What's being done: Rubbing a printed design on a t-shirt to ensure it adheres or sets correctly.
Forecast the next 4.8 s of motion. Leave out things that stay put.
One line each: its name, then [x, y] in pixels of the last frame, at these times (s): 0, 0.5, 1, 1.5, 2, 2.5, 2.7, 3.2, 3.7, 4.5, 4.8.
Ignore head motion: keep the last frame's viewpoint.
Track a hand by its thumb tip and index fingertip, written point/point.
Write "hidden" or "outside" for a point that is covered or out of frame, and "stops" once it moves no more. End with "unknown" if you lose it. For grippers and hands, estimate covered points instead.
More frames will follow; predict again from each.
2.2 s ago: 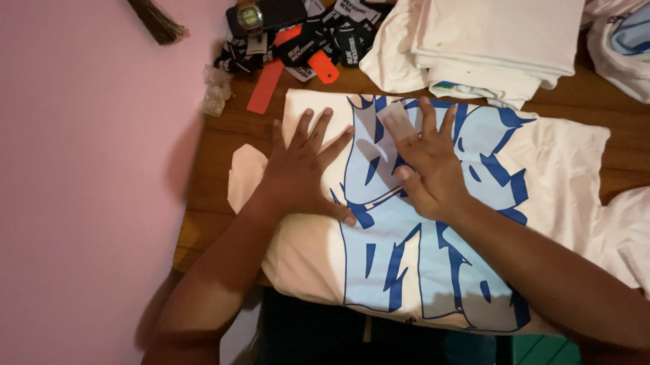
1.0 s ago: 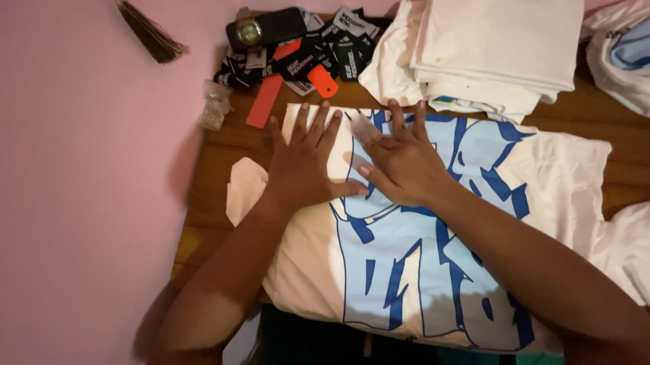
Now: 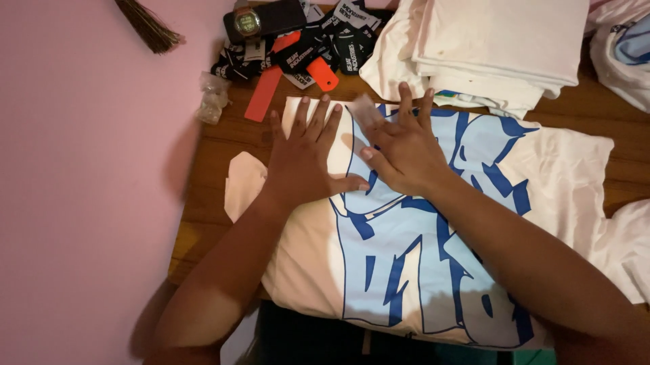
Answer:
piece of clear tape: [366, 112] [366, 116] [373, 108] [378, 104] [389, 101] [383, 99] [361, 114] [357, 117] [373, 108] [401, 99] [361, 143]
left hand: [366, 183]/[341, 109] [366, 184]/[340, 110] [366, 183]/[343, 109] [370, 168]/[345, 107] [367, 169]/[339, 107] [367, 168]/[333, 107] [366, 164]/[332, 106] [362, 164]/[335, 108] [368, 169]/[330, 107] [368, 174]/[333, 107] [366, 205]/[345, 119]
right hand: [366, 153]/[361, 121] [355, 155]/[356, 118] [364, 147]/[367, 110] [369, 145]/[370, 99] [376, 137]/[376, 94] [372, 151]/[371, 96] [362, 161]/[359, 128] [356, 162]/[350, 120] [366, 147]/[365, 114] [392, 140]/[391, 93] [363, 177]/[348, 141]

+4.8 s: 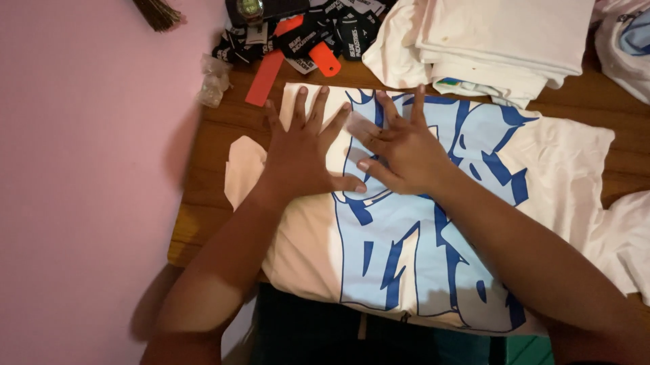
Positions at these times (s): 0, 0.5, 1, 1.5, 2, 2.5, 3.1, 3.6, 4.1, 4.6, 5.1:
piece of clear tape: [362, 127] [378, 97] [379, 99] [375, 113] [391, 92] [364, 130] [382, 106] [360, 144] [376, 107] [371, 134] [353, 154]
left hand: [365, 190]/[347, 103] [364, 189]/[345, 102] [366, 190]/[345, 101] [366, 190]/[333, 97] [366, 192]/[336, 97] [363, 202]/[348, 104] [362, 202]/[347, 102] [363, 201]/[347, 104] [361, 201]/[345, 103] [363, 193]/[351, 109] [360, 204]/[352, 110]
right hand: [363, 161]/[349, 125] [376, 137]/[365, 100] [380, 156]/[366, 107] [373, 144]/[363, 111] [393, 133]/[382, 88] [374, 161]/[375, 157] [385, 142]/[377, 130] [370, 172]/[365, 163] [376, 159]/[378, 136] [383, 182]/[360, 135] [367, 194]/[346, 156]

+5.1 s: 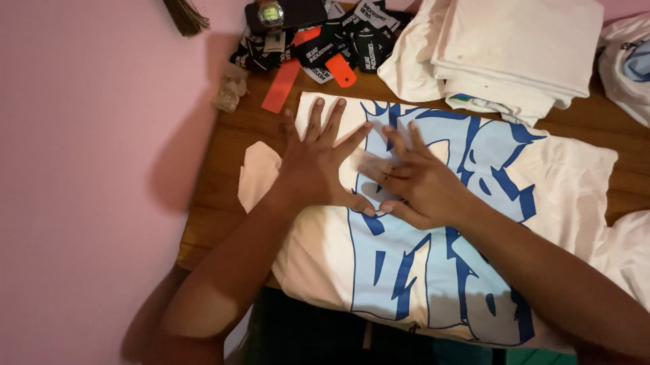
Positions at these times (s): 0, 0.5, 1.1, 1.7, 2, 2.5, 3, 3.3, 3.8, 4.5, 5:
piece of clear tape: [372, 165] [384, 154] [372, 179] [389, 151] [390, 157] [381, 170] [391, 160] [379, 168] [376, 175] [388, 166] [370, 186]
right hand: [384, 206]/[364, 167] [387, 191]/[374, 156] [384, 223]/[361, 179] [394, 192]/[383, 150] [390, 204]/[374, 165] [389, 213]/[368, 167] [399, 208]/[379, 163] [389, 228]/[375, 181] [383, 219]/[368, 175] [394, 211]/[378, 171] [383, 242]/[361, 189]

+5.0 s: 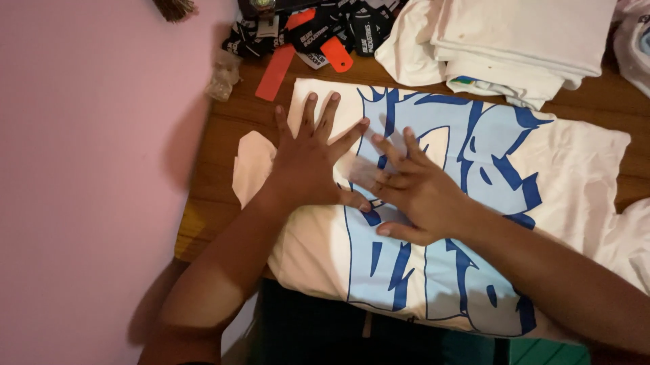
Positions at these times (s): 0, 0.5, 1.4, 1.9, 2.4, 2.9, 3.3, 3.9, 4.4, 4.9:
piece of clear tape: [365, 173] [364, 176] [401, 139] [363, 171] [382, 158] [385, 161] [370, 177] [361, 190] [377, 175] [394, 154]
left hand: [370, 208]/[368, 118] [371, 208]/[369, 118] [370, 209]/[367, 118] [365, 207]/[369, 126] [368, 210]/[369, 125] [370, 212]/[370, 126] [368, 211]/[369, 126] [367, 220]/[370, 125] stops
right hand: [378, 230]/[355, 176] [380, 227]/[357, 181] [406, 185]/[390, 142] [373, 231]/[363, 190] [384, 206]/[373, 163] [386, 213]/[378, 171] [379, 232]/[369, 190] [375, 245]/[361, 205] [380, 226]/[374, 189] [386, 204]/[382, 161]

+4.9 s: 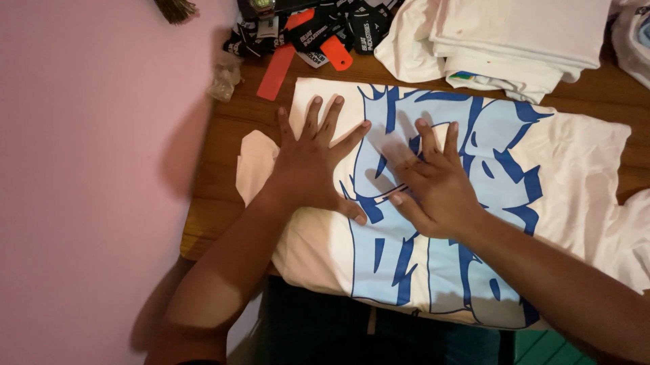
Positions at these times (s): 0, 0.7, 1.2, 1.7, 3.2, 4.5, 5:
piece of clear tape: [394, 151] [387, 155] [382, 166] [368, 181] [428, 142] [415, 153] [429, 135]
left hand: [371, 220]/[368, 124] [372, 222]/[368, 124] [370, 222]/[367, 124] [369, 222]/[368, 125] [395, 197]/[391, 119] [392, 204]/[393, 121] [393, 206]/[392, 121]
right hand: [387, 200]/[383, 158] [386, 203]/[371, 159] [387, 220]/[376, 173] [369, 234]/[360, 192] [428, 188]/[425, 167] [410, 196]/[405, 161] [420, 185]/[417, 136]

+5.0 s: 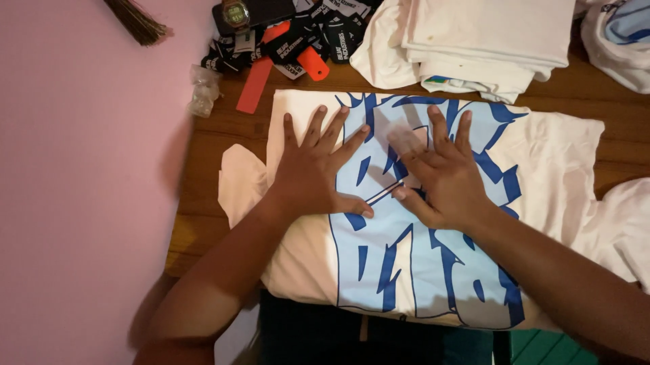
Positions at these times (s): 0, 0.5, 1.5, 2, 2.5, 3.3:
piece of clear tape: [403, 141] [378, 188] [400, 156] [418, 143] [391, 171] [422, 138]
right hand: [397, 190]/[392, 142] [393, 239]/[373, 193] [398, 201]/[388, 158] [412, 183]/[405, 138] [416, 212]/[384, 175] [425, 173]/[423, 170]

